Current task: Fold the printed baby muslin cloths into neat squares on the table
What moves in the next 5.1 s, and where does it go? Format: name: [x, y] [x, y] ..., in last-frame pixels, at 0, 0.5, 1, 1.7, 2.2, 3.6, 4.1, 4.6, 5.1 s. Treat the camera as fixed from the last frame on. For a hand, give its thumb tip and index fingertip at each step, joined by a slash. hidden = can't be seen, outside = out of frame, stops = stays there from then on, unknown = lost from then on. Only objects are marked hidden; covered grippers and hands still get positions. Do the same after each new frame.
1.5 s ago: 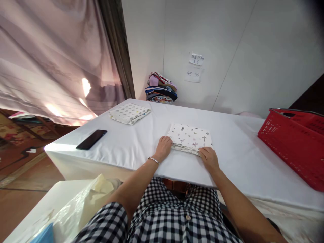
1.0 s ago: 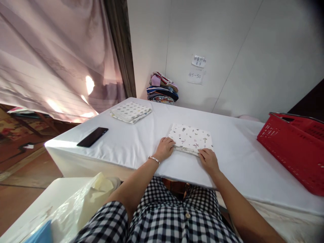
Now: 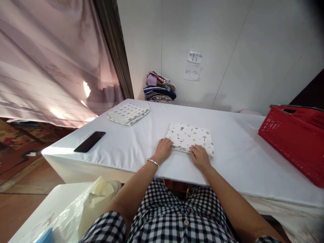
left hand: [171, 146]/[174, 145] [163, 142]/[164, 140] [163, 141]/[164, 144] [164, 143]/[165, 141] [165, 143]/[163, 141] [167, 143]/[165, 142] [163, 139]/[163, 142] [165, 143]/[164, 142] [164, 144]/[163, 141]
right hand: [191, 152]/[189, 149] [191, 152]/[188, 149] [181, 149]/[179, 147] [171, 141]/[168, 141] [169, 145]/[166, 145] [171, 141]/[170, 142] [168, 145]/[166, 146] [187, 155]/[183, 151] [211, 152]/[210, 150]

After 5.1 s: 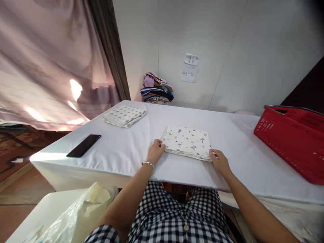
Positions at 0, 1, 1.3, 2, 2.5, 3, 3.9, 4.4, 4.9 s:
left hand: [163, 146]/[162, 143] [165, 149]/[168, 141] [172, 150]/[175, 148] [175, 152]/[176, 149] [174, 151]/[176, 150] [183, 150]/[183, 148] [175, 147]/[175, 140] [173, 145]/[174, 140] [171, 142]/[168, 140]
right hand: [210, 153]/[208, 151] [206, 156]/[203, 154] [205, 155]/[202, 154] [205, 157]/[203, 156] [207, 159]/[204, 159] [202, 157]/[200, 157] [201, 161]/[198, 152] [201, 146]/[201, 141] [207, 146]/[208, 140]

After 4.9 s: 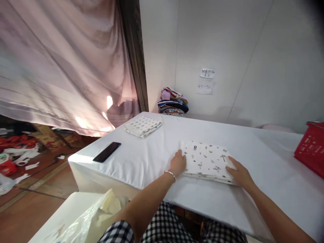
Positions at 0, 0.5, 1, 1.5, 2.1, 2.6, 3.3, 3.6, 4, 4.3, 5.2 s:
left hand: [185, 157]/[183, 153] [189, 152]/[183, 144] [187, 144]/[181, 140] [185, 144]/[181, 141] [180, 142]/[181, 143] [181, 145]/[184, 141] [179, 145]/[182, 142] [181, 142]/[179, 146] [186, 144]/[182, 147] [184, 145]/[182, 148] [188, 152]/[182, 149]
right hand: [229, 166]/[229, 158] [204, 174]/[201, 163] [201, 184]/[193, 173] [201, 188]/[192, 175] stops

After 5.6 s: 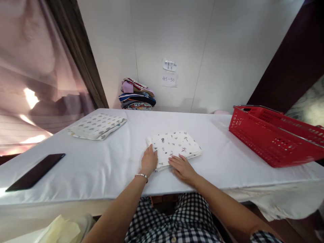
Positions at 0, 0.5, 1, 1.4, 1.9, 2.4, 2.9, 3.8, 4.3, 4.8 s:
white muslin cloth with small colourful prints: [173, 148] [173, 149] [173, 149] [173, 149] [173, 149] [173, 148] [173, 149] [175, 152] [175, 157] [177, 111]
left hand: [155, 151]/[152, 145] [156, 151]/[152, 145] [155, 152]/[152, 145] [156, 152]/[152, 146] [156, 152]/[153, 146] [156, 152]/[152, 146] [155, 152]/[153, 146] [156, 145]/[146, 142] [156, 144]/[154, 148] [149, 117]/[147, 107]
right hand: [173, 170]/[168, 163] [198, 158]/[194, 154] [191, 154]/[187, 153] [196, 155]/[192, 153] [196, 154]/[194, 155] [196, 156]/[193, 154] [196, 156]/[194, 156] [189, 150]/[189, 148] [191, 144]/[190, 146] [195, 119]/[197, 110]

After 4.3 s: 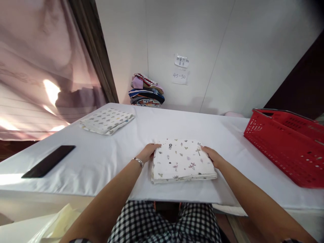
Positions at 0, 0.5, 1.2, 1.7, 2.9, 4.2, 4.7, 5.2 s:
white muslin cloth with small colourful prints: [182, 161] [188, 111] [176, 152] stops
left hand: [163, 145]/[160, 149] [158, 116]/[157, 105] [147, 156]/[150, 155] [157, 140]/[152, 138] [155, 139]/[155, 136] [155, 136]/[155, 135] [156, 133]/[153, 134] [160, 134]/[157, 128]
right hand: [200, 148]/[199, 150] [208, 122]/[211, 111] [204, 154]/[202, 152] [197, 152]/[198, 146] stops

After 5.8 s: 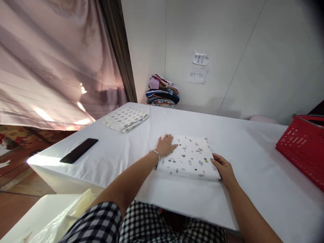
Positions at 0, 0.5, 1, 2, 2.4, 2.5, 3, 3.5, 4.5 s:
left hand: [177, 145]/[175, 138] [177, 155]/[173, 146] [175, 157]/[172, 148] [170, 156]/[169, 148] [162, 159]/[158, 160] [163, 160]/[158, 161] [161, 158]/[158, 164] [160, 164]/[156, 168] [160, 166]/[158, 169]
right hand: [212, 159]/[212, 155] [212, 160]/[212, 156] [213, 159]/[212, 155] [201, 164]/[201, 156] [201, 164]/[201, 156] [201, 164]/[201, 156] [201, 164]/[200, 156] [201, 164]/[200, 156] [203, 167]/[202, 160]

